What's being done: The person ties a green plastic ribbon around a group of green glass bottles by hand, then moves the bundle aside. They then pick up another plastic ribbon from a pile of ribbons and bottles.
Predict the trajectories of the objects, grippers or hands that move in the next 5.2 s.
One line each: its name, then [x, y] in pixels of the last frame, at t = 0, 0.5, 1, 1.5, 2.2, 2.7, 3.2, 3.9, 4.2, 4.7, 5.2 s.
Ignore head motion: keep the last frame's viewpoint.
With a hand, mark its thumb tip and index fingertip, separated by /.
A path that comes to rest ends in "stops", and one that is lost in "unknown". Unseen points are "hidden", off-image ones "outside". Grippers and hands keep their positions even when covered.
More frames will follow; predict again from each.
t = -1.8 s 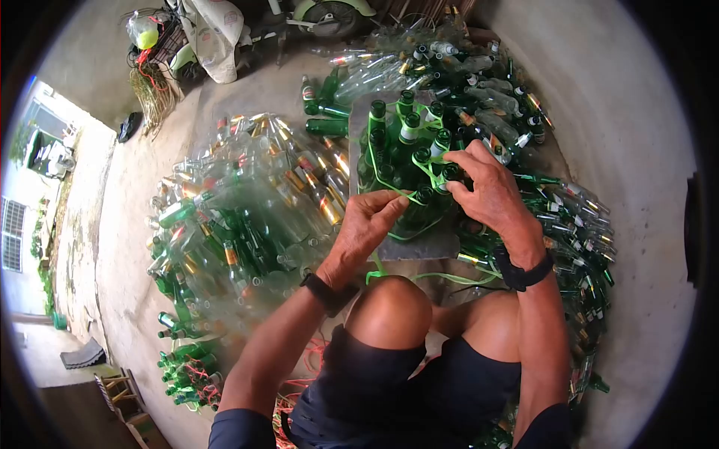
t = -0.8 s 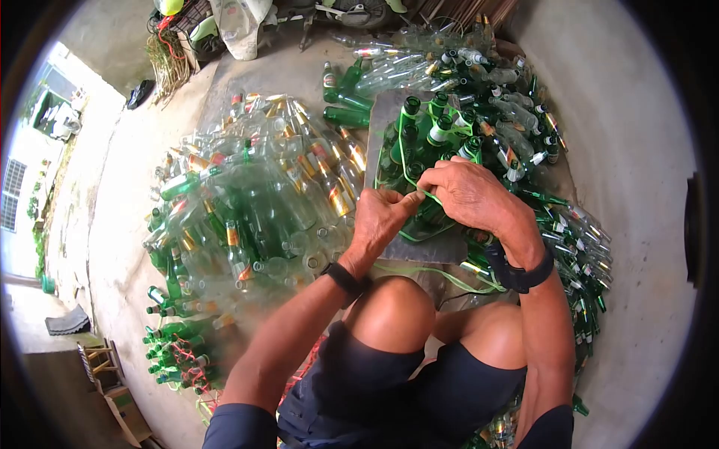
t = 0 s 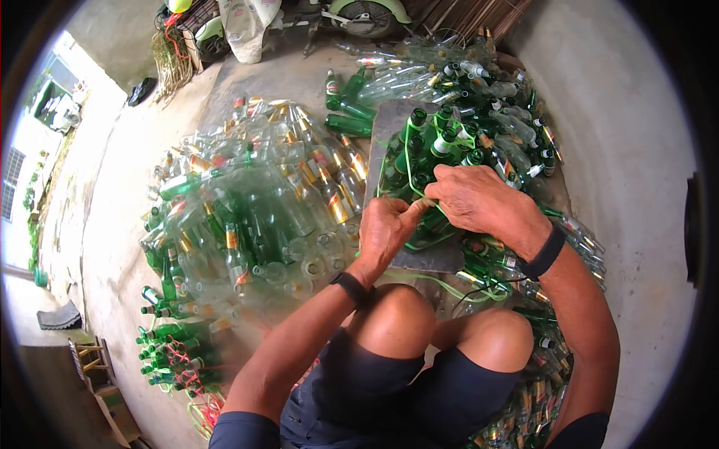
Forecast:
green plastic ribbon: [427, 201] [430, 200] [443, 197] [447, 191] [442, 195] [431, 196] [425, 197] [433, 193] [432, 185] [423, 194] [422, 192]
left hand: [425, 202]/[409, 221] [424, 205]/[412, 226] [433, 203]/[430, 216] [433, 203]/[431, 215] [432, 201]/[431, 217] [416, 206]/[413, 215] [401, 199]/[395, 204] [421, 178]/[412, 181] [428, 165]/[421, 163] [419, 169]/[413, 166] [412, 172]/[404, 168]
right hand: [444, 201]/[443, 204] [449, 198]/[452, 195] [473, 178]/[487, 175] [468, 159]/[473, 154] [456, 160]/[456, 162] [454, 173]/[464, 174] [442, 209]/[454, 207] [439, 205]/[447, 201] [439, 206]/[444, 200] [441, 209]/[447, 204] [442, 211]/[452, 209]

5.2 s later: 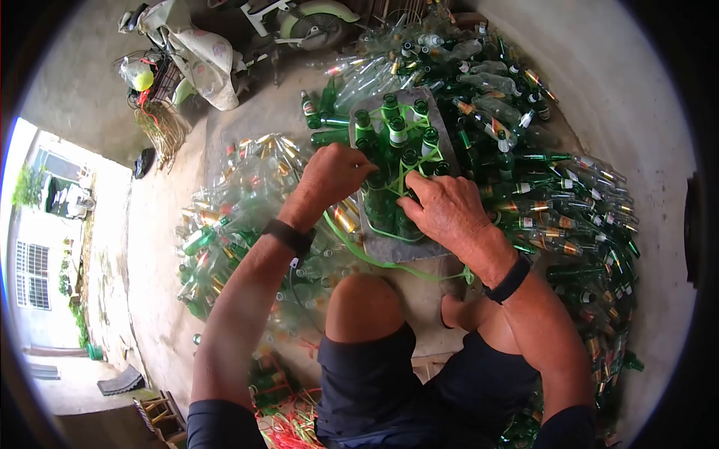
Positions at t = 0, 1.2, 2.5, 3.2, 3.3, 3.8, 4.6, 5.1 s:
green plastic ribbon: [391, 186] [401, 197] [397, 197] [401, 195] [402, 194] [410, 185] stops
bundle of green glass bottles: [398, 166] [388, 177] [381, 178] stops
left hand: [374, 171]/[367, 169] [398, 209]/[399, 197] [398, 200]/[396, 224] [398, 205]/[400, 226] [399, 205]/[402, 226] [402, 199]/[410, 216] [400, 198]/[410, 210] [402, 197]/[414, 206]
right hand: [411, 200]/[420, 195] [446, 167]/[435, 148] [421, 194]/[403, 199] [412, 182]/[413, 180] [412, 176]/[413, 179] [427, 148]/[434, 139] [402, 134]/[409, 127] [397, 133]/[402, 130]

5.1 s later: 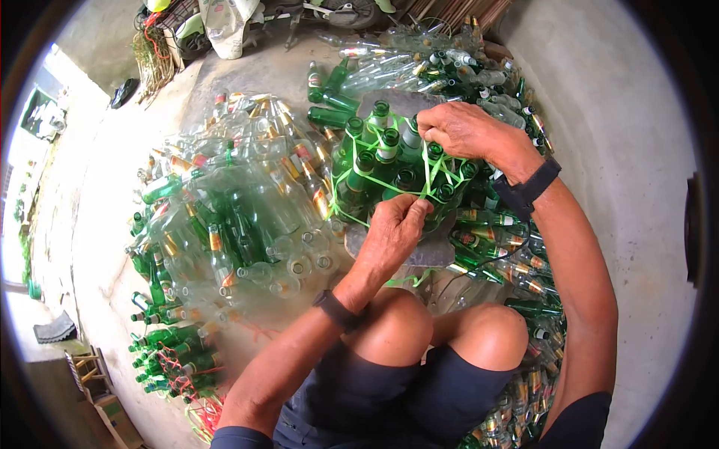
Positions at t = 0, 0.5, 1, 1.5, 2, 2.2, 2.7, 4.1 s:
green plastic ribbon: [429, 185] [423, 187] [410, 193] [406, 196] [408, 195] [419, 190] [405, 184] [392, 190]
left hand: [426, 201]/[430, 213] [413, 202]/[418, 216] [398, 205]/[403, 218] [394, 211]/[395, 224] [389, 209]/[387, 212] [400, 191]/[391, 198] [403, 152]/[395, 152] [378, 195]/[375, 185]
right hand: [432, 134]/[436, 134] [436, 140]/[430, 145] [438, 157]/[438, 148] [429, 199]/[440, 154] [429, 195]/[440, 156] [428, 194]/[438, 158] stops

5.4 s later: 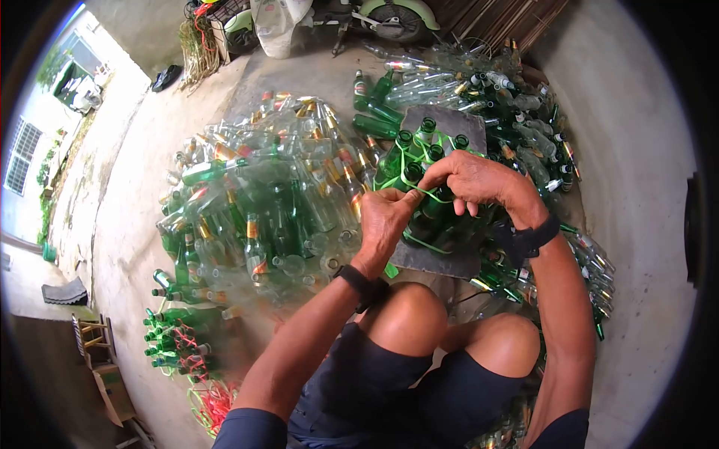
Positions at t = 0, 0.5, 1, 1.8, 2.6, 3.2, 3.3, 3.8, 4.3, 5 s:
green plastic ribbon: [420, 190] [422, 190] [428, 188] [436, 184] [432, 178] [429, 180] [428, 182] [424, 188] [420, 190] [430, 193]
left hand: [417, 191]/[411, 209] [415, 191]/[409, 211] [420, 190]/[419, 208] [430, 194]/[428, 206] [429, 190]/[427, 208] [426, 190]/[429, 206] [422, 192]/[427, 210] [418, 203]/[422, 219] [412, 203]/[413, 221] [411, 207]/[410, 213]
right hand: [460, 190]/[426, 191] [462, 186]/[432, 187] [457, 174]/[456, 171] [458, 164]/[453, 158] [439, 138]/[435, 135] [438, 141]/[438, 141] [441, 142]/[441, 144] [441, 144]/[439, 148] [444, 208]/[458, 193] [465, 219]/[480, 206]

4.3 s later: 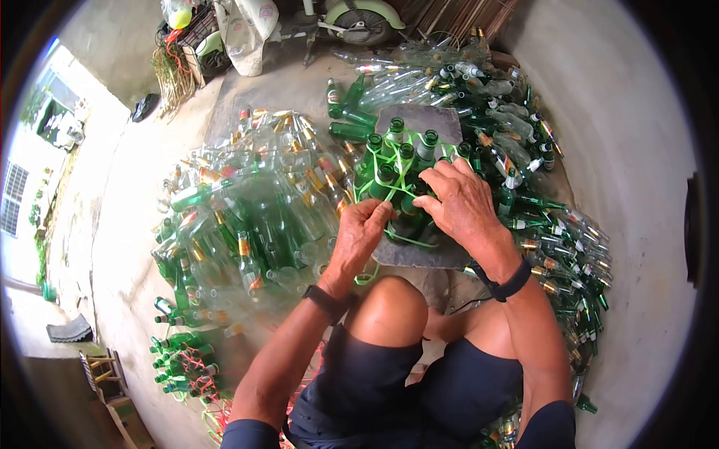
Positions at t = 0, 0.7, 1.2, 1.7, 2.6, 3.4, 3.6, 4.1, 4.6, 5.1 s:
green plastic ribbon: [395, 189] [404, 190] [431, 194] [448, 207] [431, 208] [423, 216] [422, 215] [434, 252] [439, 206] [440, 194]
bundle of green glass bottles: [416, 184] [414, 189] [415, 182] [438, 192] [432, 190] stops
left hand: [389, 202]/[393, 219] [387, 205]/[388, 212] [429, 216]/[421, 221] [446, 221]/[440, 232] [435, 229]/[438, 234] [420, 239]/[432, 253] [421, 245]/[435, 259] [434, 265]/[440, 279] [435, 214]/[436, 194] [442, 205]/[433, 199]
right hand: [421, 202]/[433, 186] [444, 210]/[457, 195] [463, 196]/[464, 190] [492, 202]/[497, 199] [488, 211]/[487, 181] [419, 226]/[430, 241] [425, 216]/[433, 230] [428, 226]/[429, 238] [443, 215]/[446, 233] [444, 194]/[446, 214]

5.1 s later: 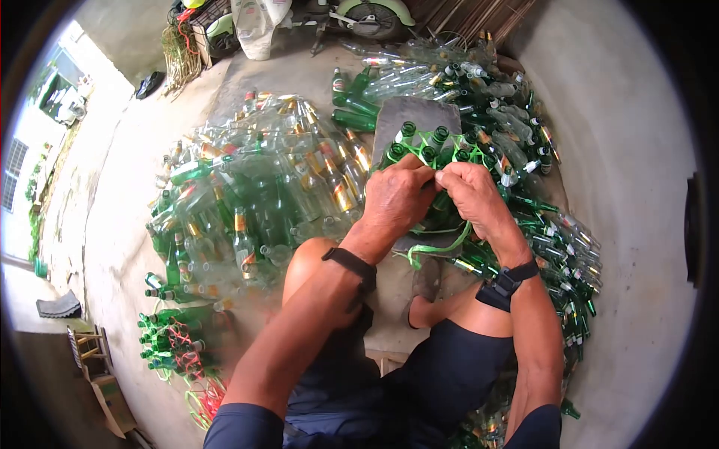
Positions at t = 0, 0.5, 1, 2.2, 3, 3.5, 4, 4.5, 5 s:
green plastic ribbon: [437, 175] [444, 178] [437, 171] [430, 168] [417, 149] [411, 146] [425, 156] [433, 172] [435, 175]
left hand: [438, 187]/[430, 181] [434, 181]/[429, 182] [433, 181]/[425, 179] [431, 180]/[426, 178] [423, 175]/[417, 174] [413, 171]/[409, 165] [420, 177]/[416, 167] [431, 181]/[425, 179] [429, 180]/[423, 180]
right hand: [441, 175]/[442, 194] [451, 175]/[452, 188] [451, 161]/[455, 164] [442, 165]/[442, 166] [424, 166]/[429, 158] [422, 166]/[427, 159] [432, 171]/[440, 162] [449, 159]/[439, 156] [455, 164]/[447, 154]

